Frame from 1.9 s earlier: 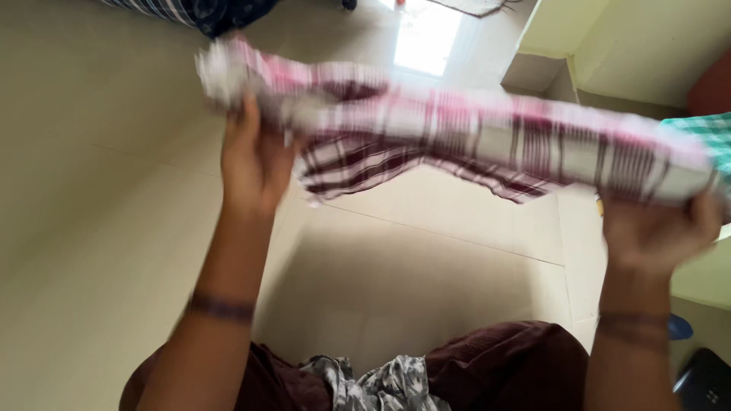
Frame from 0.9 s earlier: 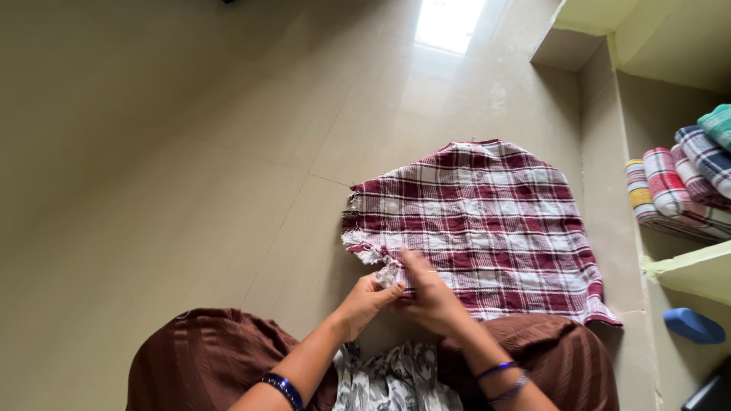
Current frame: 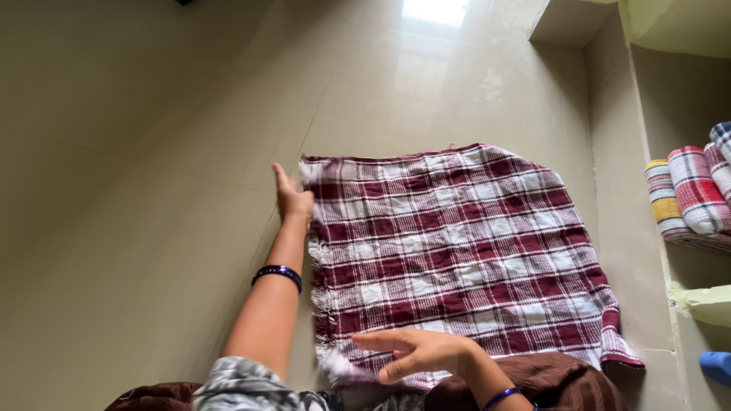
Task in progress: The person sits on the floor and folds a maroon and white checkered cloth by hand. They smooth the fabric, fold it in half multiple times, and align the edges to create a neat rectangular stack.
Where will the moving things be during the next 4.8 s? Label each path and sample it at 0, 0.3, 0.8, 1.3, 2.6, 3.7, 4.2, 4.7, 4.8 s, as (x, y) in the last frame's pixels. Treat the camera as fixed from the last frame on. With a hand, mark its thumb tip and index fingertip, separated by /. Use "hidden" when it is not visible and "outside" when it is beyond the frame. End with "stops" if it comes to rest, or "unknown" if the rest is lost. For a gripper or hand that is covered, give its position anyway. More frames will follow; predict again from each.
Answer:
maroon and white checkered cloth: (457, 260) (455, 263) (414, 232) (420, 235) (411, 237) (406, 239) (409, 249) (403, 237) (401, 236)
left hand: (309, 196)/(277, 170) (382, 288)/(371, 257) (334, 305)/(331, 258) (307, 334)/(310, 287) (307, 352)/(295, 260) (438, 286)/(431, 254) (324, 261)/(301, 234) (424, 290)/(414, 262) (432, 292)/(416, 264)
right hand: (390, 378)/(364, 341) (388, 356)/(370, 355) (394, 338)/(393, 344) (418, 331)/(419, 323) (474, 268)/(512, 271) (426, 327)/(448, 256) (418, 333)/(448, 258) (417, 320)/(448, 249) (421, 320)/(451, 249)

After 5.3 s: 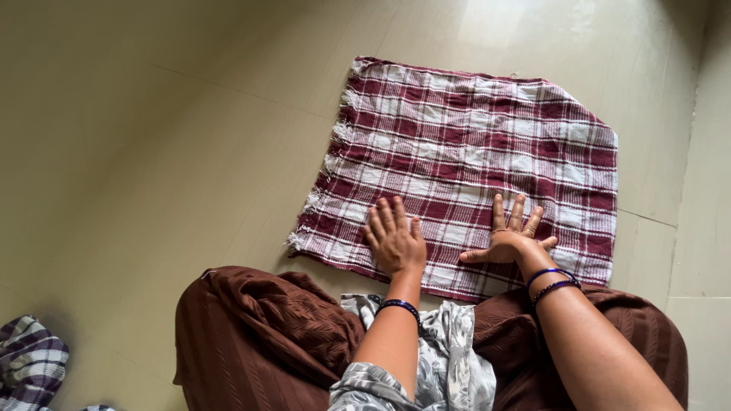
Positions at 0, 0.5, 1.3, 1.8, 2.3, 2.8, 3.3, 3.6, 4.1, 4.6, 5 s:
maroon and white checkered cloth: (463, 177) (462, 180) (461, 200) (460, 195) (455, 194) (454, 200) (458, 199) (451, 206) (440, 218) (438, 213) (434, 213)
left hand: (415, 215)/(393, 197) (358, 212)/(332, 199) (349, 250)/(335, 242) (388, 234)/(374, 174) (385, 243)/(360, 175) (387, 244)/(360, 174) (388, 241)/(359, 173) (379, 250)/(354, 179) (392, 215)/(378, 189) (416, 241)/(411, 189) (415, 240)/(411, 189)
right hand: (461, 259)/(502, 199) (460, 259)/(501, 200) (477, 268)/(500, 216) (438, 227)/(444, 196) (382, 194)/(400, 164) (458, 186)/(484, 162) (543, 169)/(577, 150) (532, 198)/(570, 170) (581, 192)/(595, 178) (570, 186)/(575, 175) (524, 196)/(540, 185)

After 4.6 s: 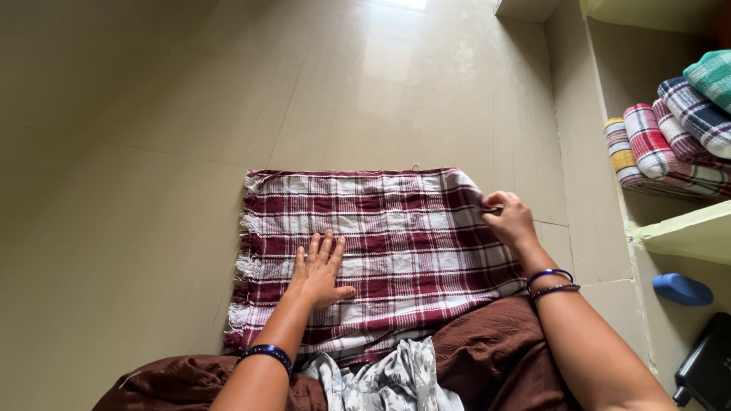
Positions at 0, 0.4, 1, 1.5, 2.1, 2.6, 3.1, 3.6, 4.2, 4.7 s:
maroon and white checkered cloth: (371, 257) (367, 258) (370, 258) (370, 251) (383, 251) (381, 252) (380, 252) (371, 246) (375, 242) (371, 255)
left hand: (353, 290)/(341, 237) (353, 289)/(342, 236) (352, 291)/(341, 235) (345, 267)/(325, 230) (398, 230)/(388, 200) (308, 209)/(285, 182) (281, 201)/(253, 176) (279, 205)/(251, 179) (279, 204)/(250, 179) (385, 214)/(376, 182)
right hand: (483, 215)/(485, 205) (447, 230)/(458, 218) (489, 208)/(498, 190) (438, 226)/(473, 200) (414, 254)/(438, 201) (414, 256)/(442, 201) (426, 211)/(468, 190) (325, 209)/(335, 175) (445, 181)/(464, 153) (449, 185)/(470, 156)

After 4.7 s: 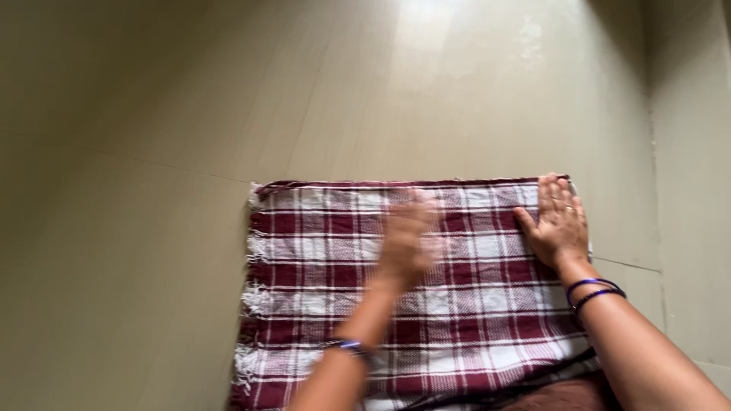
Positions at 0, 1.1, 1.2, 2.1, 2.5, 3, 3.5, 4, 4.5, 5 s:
maroon and white checkered cloth: (417, 291) (420, 288) (420, 289) (427, 289) (421, 294) (414, 298) (421, 295) (432, 291) (447, 257) (440, 248)
left hand: (441, 249)/(431, 208) (306, 211)/(276, 175) (305, 210)/(272, 175) (291, 200)/(264, 171) (384, 249)/(373, 218) (361, 273)/(330, 245) (318, 267)/(276, 247) (328, 241)/(286, 221) (347, 196)/(306, 176) (388, 236)/(379, 205)
right hand: (518, 211)/(547, 177) (517, 215)/(545, 181) (517, 216)/(545, 182) (520, 213)/(551, 177) (460, 236)/(480, 202) (444, 272)/(474, 241) (530, 269)/(580, 267) (536, 240)/(585, 237) (549, 197)/(600, 196) (451, 219)/(486, 191)

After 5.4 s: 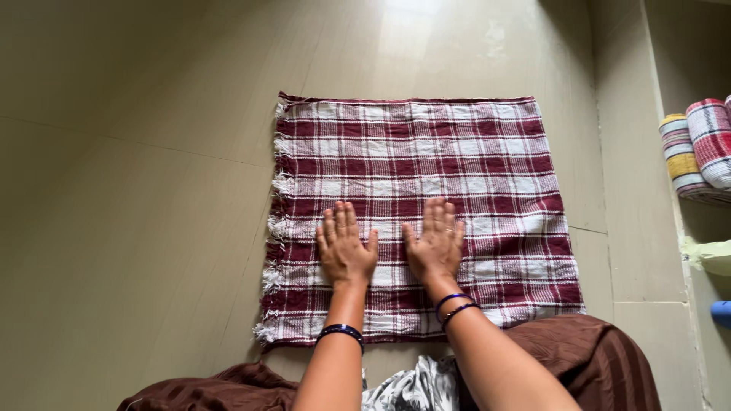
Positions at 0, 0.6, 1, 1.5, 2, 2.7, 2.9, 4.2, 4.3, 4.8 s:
maroon and white checkered cloth: (413, 215) (424, 207) (424, 204) (424, 204) (426, 207) (424, 203) (428, 209) (428, 214) (419, 224) (393, 231)
left hand: (372, 227)/(345, 202) (337, 225)/(303, 203) (333, 224)/(299, 203) (383, 249)/(356, 228) (332, 250)/(302, 236) (316, 249)/(284, 239) (308, 247)/(275, 247) (404, 290)/(400, 280) (418, 296)/(414, 284) (427, 319)/(424, 313)
right hand: (406, 223)/(433, 197) (509, 207)/(552, 203) (531, 202)/(571, 199) (418, 248)/(435, 228) (496, 248)/(523, 241) (602, 262)/(627, 285) (599, 238)/(633, 274) (556, 268)/(572, 254) (520, 270)/(537, 247) (438, 336)/(426, 301)

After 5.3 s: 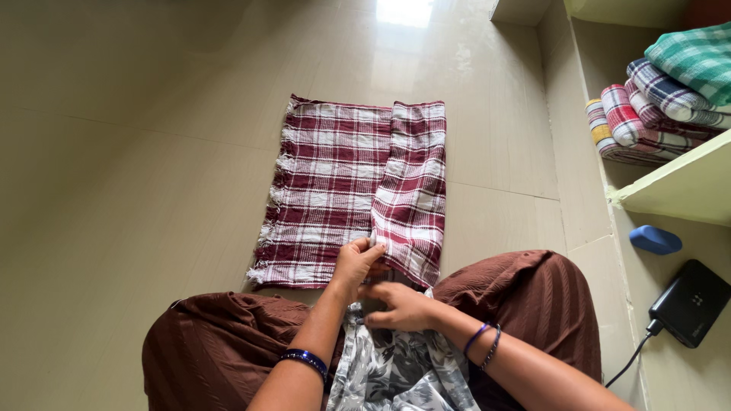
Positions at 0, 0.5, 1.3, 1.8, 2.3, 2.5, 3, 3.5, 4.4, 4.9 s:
maroon and white checkered cloth: (360, 194) (359, 195) (365, 200) (370, 209) (369, 210) (372, 210) stops
left hand: (383, 245)/(385, 247) (367, 228)/(374, 231) (286, 211)/(294, 207) (248, 216)/(258, 209) (245, 217)/(256, 211) (246, 215)/(257, 210) stops
right hand: (368, 320)/(360, 297) (374, 280)/(381, 285) (419, 239)/(416, 225) (498, 192)/(472, 192) (486, 211)/(485, 210) (488, 214)/(480, 209) (495, 213)/(483, 202) (498, 209)/(485, 198) (499, 206)/(485, 196) (501, 204)/(490, 193)

